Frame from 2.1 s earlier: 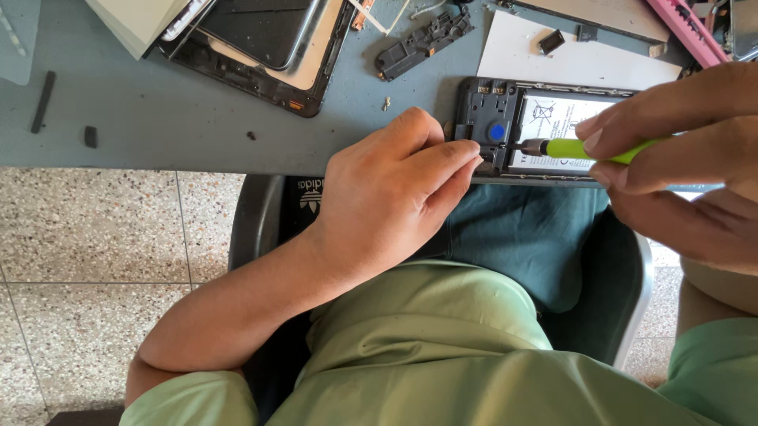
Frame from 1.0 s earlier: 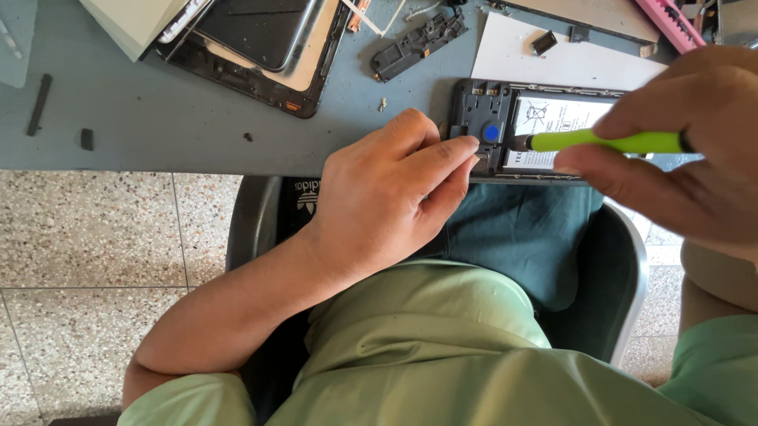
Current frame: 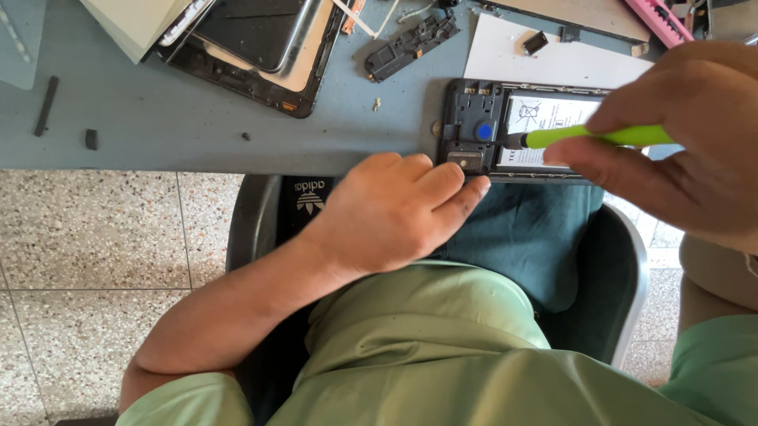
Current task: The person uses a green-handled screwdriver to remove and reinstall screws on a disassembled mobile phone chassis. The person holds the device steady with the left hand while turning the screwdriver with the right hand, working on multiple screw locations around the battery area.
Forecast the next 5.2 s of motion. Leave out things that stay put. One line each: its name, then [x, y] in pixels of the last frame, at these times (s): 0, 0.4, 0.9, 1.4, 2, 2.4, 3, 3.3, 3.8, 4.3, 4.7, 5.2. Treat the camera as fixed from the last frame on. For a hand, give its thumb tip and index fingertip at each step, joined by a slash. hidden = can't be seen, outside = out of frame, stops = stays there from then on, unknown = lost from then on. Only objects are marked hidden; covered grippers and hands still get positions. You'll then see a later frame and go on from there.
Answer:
green-handled screwdriver: [587, 137] [583, 140] [579, 138] [588, 128] [591, 133] [626, 173] [624, 175] [621, 165] [576, 140] [562, 138] [544, 140] [554, 117]
left hand: [468, 202]/[473, 189] [487, 202]/[470, 201] [490, 193]/[499, 171] [483, 193]/[489, 174] [478, 184]/[488, 161] [479, 176]/[482, 157] [480, 181]/[482, 162] [477, 177]/[482, 108] [452, 174]/[450, 161] [455, 173]/[453, 159] [452, 175]/[457, 155] [450, 175]/[457, 153]
right hand: [568, 165]/[578, 125] [556, 165]/[577, 112] [569, 157]/[580, 122] [567, 156]/[581, 108] [572, 159]/[602, 108] [609, 216]/[660, 170] [606, 215]/[662, 171] [594, 201]/[650, 157] [554, 161]/[593, 141] [563, 152]/[577, 134] [538, 159]/[543, 132] [521, 138]/[546, 97]

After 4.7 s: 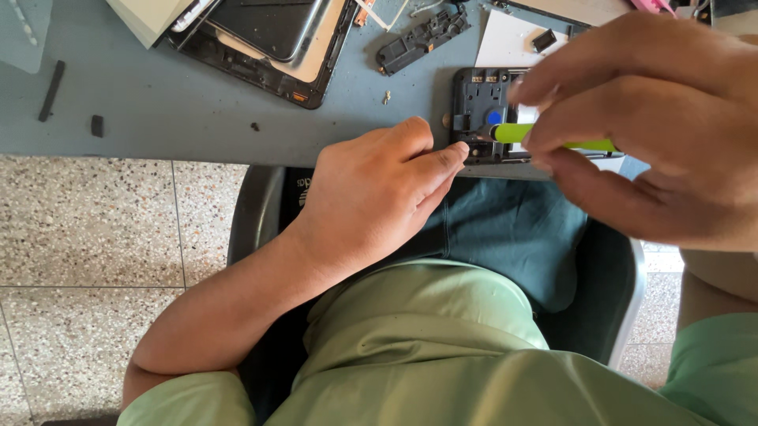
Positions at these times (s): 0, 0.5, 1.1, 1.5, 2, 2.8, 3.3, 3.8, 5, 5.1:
green-handled screwdriver: [551, 136] [561, 114] [554, 131] [558, 124] [562, 134] [628, 22] [625, 26] [617, 112] [612, 124] [612, 125]
left hand: [457, 172]/[462, 152] [455, 171]/[463, 150] [455, 171]/[462, 149] [456, 172]/[464, 151] [456, 172]/[462, 148] [456, 170]/[461, 151] [456, 165]/[456, 144] [457, 138]/[447, 98] [456, 141]/[454, 121] [458, 142]/[453, 119]
right hand: [544, 155]/[551, 128] [528, 135]/[554, 94] [533, 147]/[539, 113] [534, 147]/[548, 102] [535, 165]/[547, 111] [611, 79]/[658, 42] [623, 54]/[667, 29] [605, 128]/[659, 79] [594, 147]/[655, 95] [598, 150]/[648, 100]

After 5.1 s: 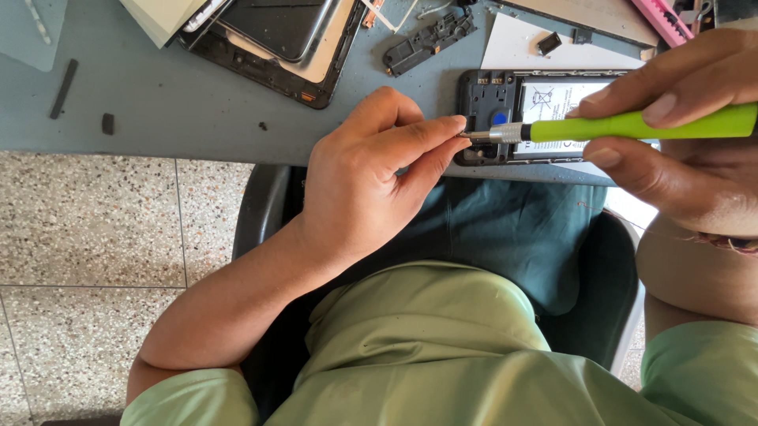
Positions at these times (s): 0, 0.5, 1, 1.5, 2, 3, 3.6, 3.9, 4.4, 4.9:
green-handled screwdriver: [616, 127] [614, 129] [638, 162] [627, 174] [612, 169] [592, 155] [590, 155] [598, 155] [605, 146] [606, 158]
left hand: [462, 143]/[458, 120] [462, 143]/[457, 120] [460, 144]/[454, 126] [459, 145]/[453, 128] [459, 144]/[454, 127] [467, 173]/[468, 154] [472, 171]/[465, 159] [479, 158]/[461, 162] [481, 161]/[475, 151] [481, 162]/[477, 150]
right hand: [601, 152]/[652, 102] [598, 155]/[652, 110] [610, 174]/[665, 131] [593, 184]/[631, 154] [572, 181]/[610, 141] [576, 180]/[593, 140] [580, 178]/[589, 149] [574, 181]/[582, 164] [581, 160]/[608, 117] [587, 173]/[605, 136]

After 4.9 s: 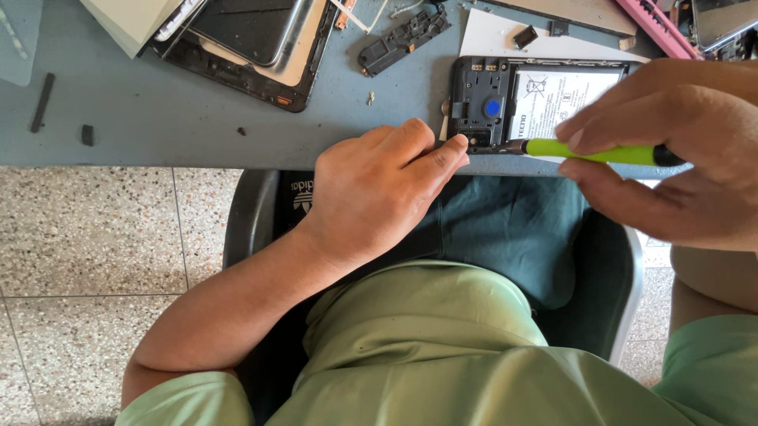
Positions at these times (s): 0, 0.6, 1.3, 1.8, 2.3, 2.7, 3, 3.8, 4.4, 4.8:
green-handled screwdriver: [590, 150] [589, 154] [607, 168] [608, 174] [604, 175] [603, 177] [613, 172] [587, 161] stops
left hand: [466, 160]/[461, 148] [465, 164]/[461, 146] [469, 174]/[469, 149] [461, 163]/[466, 145] [458, 162]/[465, 147] [459, 165]/[462, 148] [460, 164]/[462, 146] [451, 154]/[447, 150] stops
right hand: [573, 166]/[587, 129] [562, 172]/[591, 138] [579, 202]/[621, 159] [595, 210]/[650, 175] [584, 209]/[633, 177] [583, 208]/[635, 179] [589, 201]/[645, 172] [564, 175]/[593, 153] stops

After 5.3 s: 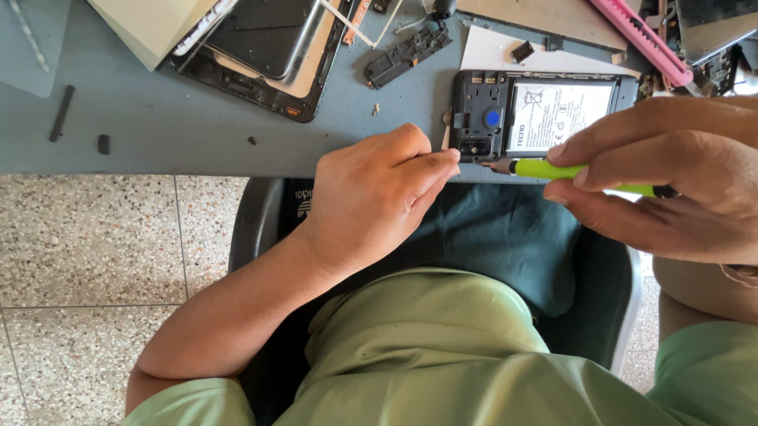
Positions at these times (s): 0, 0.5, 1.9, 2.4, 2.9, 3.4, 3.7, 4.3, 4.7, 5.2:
green-handled screwdriver: [580, 176] [567, 185] [565, 183] [577, 179] [567, 178] [567, 174] [563, 178] [559, 169] [550, 163] [550, 163]
right hand: [554, 187]/[585, 167] [545, 209]/[573, 183] [549, 206]/[579, 191] [554, 193]/[587, 177] [543, 194]/[568, 177] [553, 199]/[569, 183] [554, 199]/[561, 188] [554, 176]/[557, 171] [556, 174]/[556, 157] [547, 181]/[554, 148]

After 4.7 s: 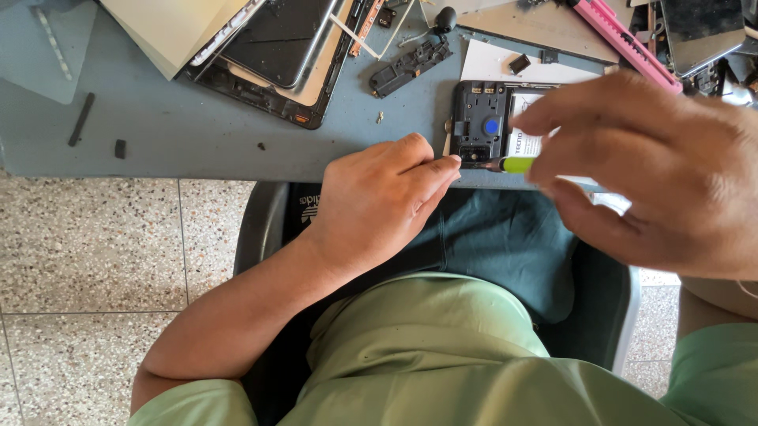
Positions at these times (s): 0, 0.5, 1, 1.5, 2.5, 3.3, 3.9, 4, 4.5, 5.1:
green-handled screwdriver: [547, 168] [547, 169] [548, 171] [549, 170] [558, 165] [559, 168] [558, 170] [559, 175] [558, 185] [559, 165]
right hand: [553, 179]/[553, 162] [544, 186]/[550, 154] [545, 184]/[554, 159] [549, 184]/[556, 161] [536, 181]/[547, 140] [539, 186]/[553, 151] [554, 187]/[562, 156] [549, 191]/[553, 160] [546, 211]/[564, 182] [536, 181]/[566, 152]

